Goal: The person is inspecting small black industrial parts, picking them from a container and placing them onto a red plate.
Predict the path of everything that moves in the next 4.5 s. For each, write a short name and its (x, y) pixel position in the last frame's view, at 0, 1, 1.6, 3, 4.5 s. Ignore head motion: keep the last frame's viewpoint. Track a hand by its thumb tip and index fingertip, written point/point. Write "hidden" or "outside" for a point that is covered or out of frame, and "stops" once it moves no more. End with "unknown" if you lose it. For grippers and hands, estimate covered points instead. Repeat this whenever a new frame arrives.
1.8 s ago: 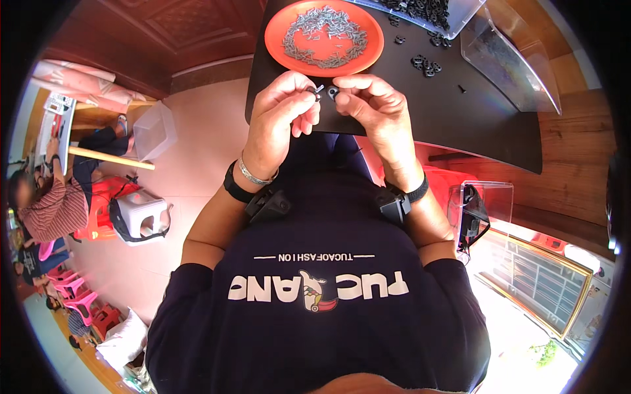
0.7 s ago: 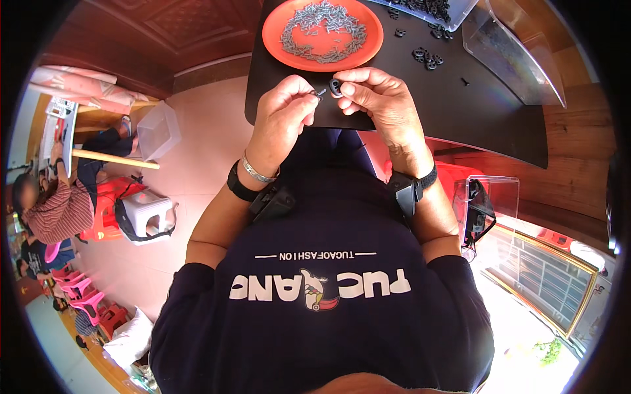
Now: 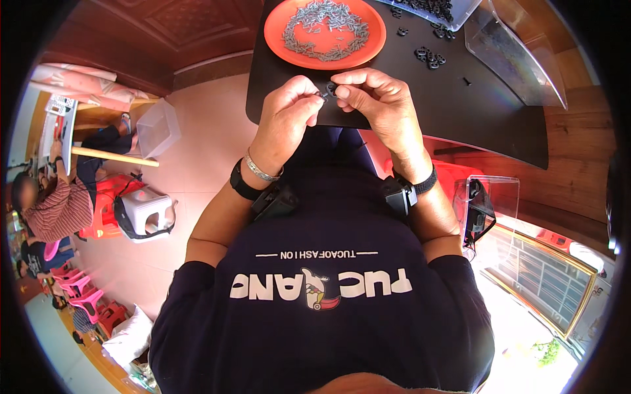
black plastic clip half with grey pin: (320, 95) (326, 94) (328, 93) (327, 108) (322, 108)
black plastic two-hole clip half: (332, 89) (334, 91) (336, 90) (330, 100) (326, 103)
left hand: (319, 98)/(318, 106) (324, 95)/(322, 105) (327, 100)/(325, 103) (326, 113)/(320, 92) (321, 114)/(315, 94)
right hand: (341, 91)/(335, 80) (337, 108)/(331, 81) (333, 109)/(334, 82) (333, 122)/(324, 88) (328, 123)/(320, 89)

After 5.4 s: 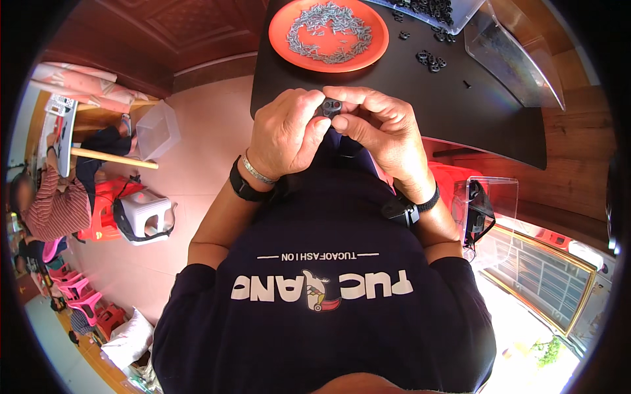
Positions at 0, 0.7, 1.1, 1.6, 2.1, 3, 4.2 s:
right hand: (336, 123)/(328, 90) (337, 125)/(328, 94) (338, 125)/(330, 93) (336, 124)/(328, 95) (339, 109)/(330, 92) (511, 28)/(511, 23) (419, 63)/(417, 57)

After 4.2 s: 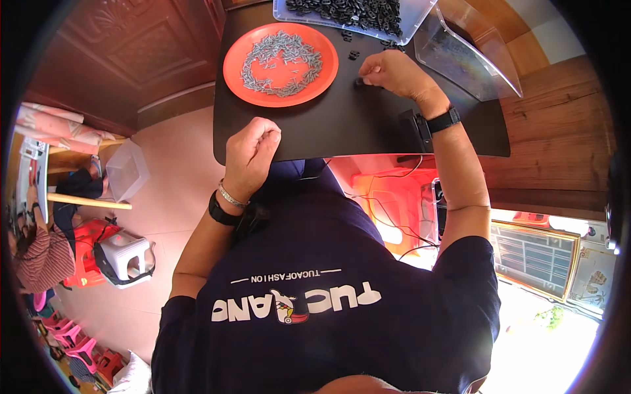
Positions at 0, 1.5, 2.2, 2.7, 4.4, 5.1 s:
black plastic clip half: (359, 82) (273, 115) stops
black plastic two-hole clip half: (354, 55) (354, 55) (354, 55) (354, 55) (354, 55) (353, 72)
left hand: (274, 134)/(275, 136) (266, 117)/(269, 119) (268, 120)/(270, 122) (272, 120)/(271, 123) (280, 125)/(273, 125) (273, 124)/(271, 122)
right hand: (368, 77)/(366, 72) (281, 120)/(277, 113) (304, 60)/(299, 56) (301, 70)/(302, 69) (287, 120)/(287, 119) (361, 73)/(366, 67)

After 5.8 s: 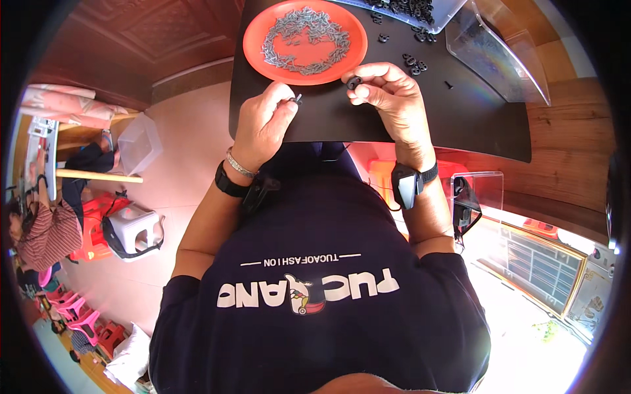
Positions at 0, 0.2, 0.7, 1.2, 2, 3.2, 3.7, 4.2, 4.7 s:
black plastic clip half: (295, 100) (297, 102) (296, 101) (293, 108) (306, 112) (303, 107) (304, 111) (303, 108) (309, 109)
black plastic two-hole clip half: (353, 84) (333, 91) (307, 101) (308, 106) (311, 100) (312, 101) (310, 104) (310, 103) (316, 106)
left hand: (292, 104)/(290, 103) (294, 106)/(292, 105) (294, 103)/(297, 105) (290, 113)/(290, 111) (299, 117)/(295, 115) (300, 115)/(298, 118) (299, 117)/(297, 121) (298, 112)/(296, 119) (305, 116)/(305, 98)
right hand: (360, 87)/(356, 72) (345, 89)/(338, 79) (318, 100)/(310, 88) (317, 113)/(314, 101) (324, 99)/(318, 90) (314, 113)/(313, 93) (319, 108)/(313, 95) (311, 119)/(311, 96) (319, 122)/(316, 96)

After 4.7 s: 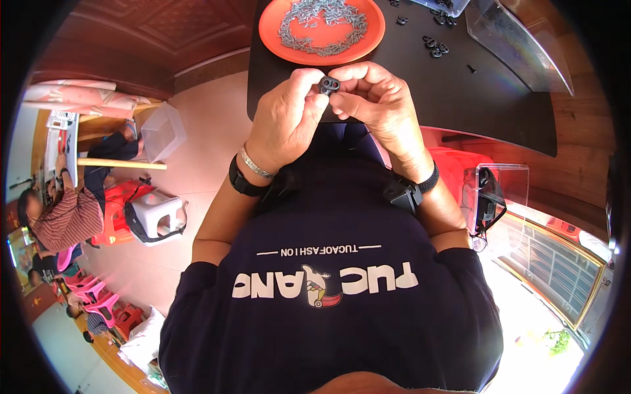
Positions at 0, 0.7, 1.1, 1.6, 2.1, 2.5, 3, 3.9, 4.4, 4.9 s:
black plastic two-hole clip half: (330, 85) (329, 90) (327, 94) outside hidden hidden hidden hidden hidden hidden
black plastic clip half: hidden hidden hidden hidden hidden hidden hidden (355, 76) (377, 68) (382, 71)
left hand: (322, 96)/(321, 78) (323, 102)/(321, 81) (323, 103)/(319, 84) (314, 87)/(311, 66) (314, 86)/(315, 76) (312, 88)/(314, 79) (315, 87)/(317, 78) (352, 83)/(348, 86) (343, 82)/(341, 90) (351, 79)/(351, 89)
right hand: (336, 103)/(332, 76) (337, 104)/(330, 82) (333, 102)/(327, 87) (496, 8)/outside unknown

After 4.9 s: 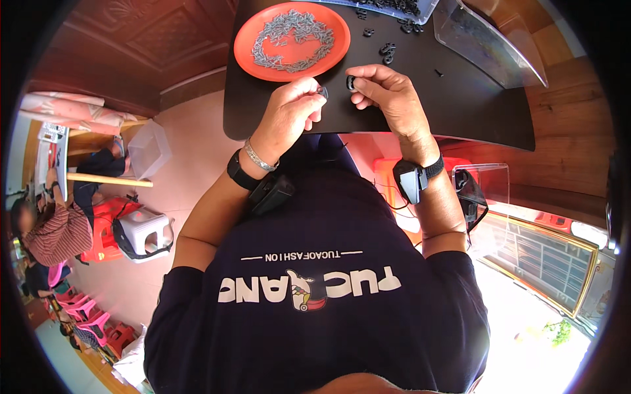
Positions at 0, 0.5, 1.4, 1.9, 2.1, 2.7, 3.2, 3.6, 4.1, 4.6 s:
black plastic clip half: (351, 84) (341, 86) (321, 91) (302, 100) (293, 98) stops
small grey pin: hidden hidden hidden hidden hidden hidden hidden (313, 56) (298, 97) (297, 94)
left hand: (320, 94)/(321, 103) (323, 99)/(323, 105) (312, 102)/(309, 100) (300, 104)/(303, 106) (289, 100)/(296, 103) stops
right hand: (358, 80)/(349, 73) (359, 86)/(358, 77) (328, 92)/(323, 87) (309, 100)/(307, 96) (315, 86)/(313, 82) (325, 46)/(326, 48) (324, 29)/(329, 26) (317, 51)/(311, 45) (304, 87)/(300, 79) (303, 86)/(298, 79)

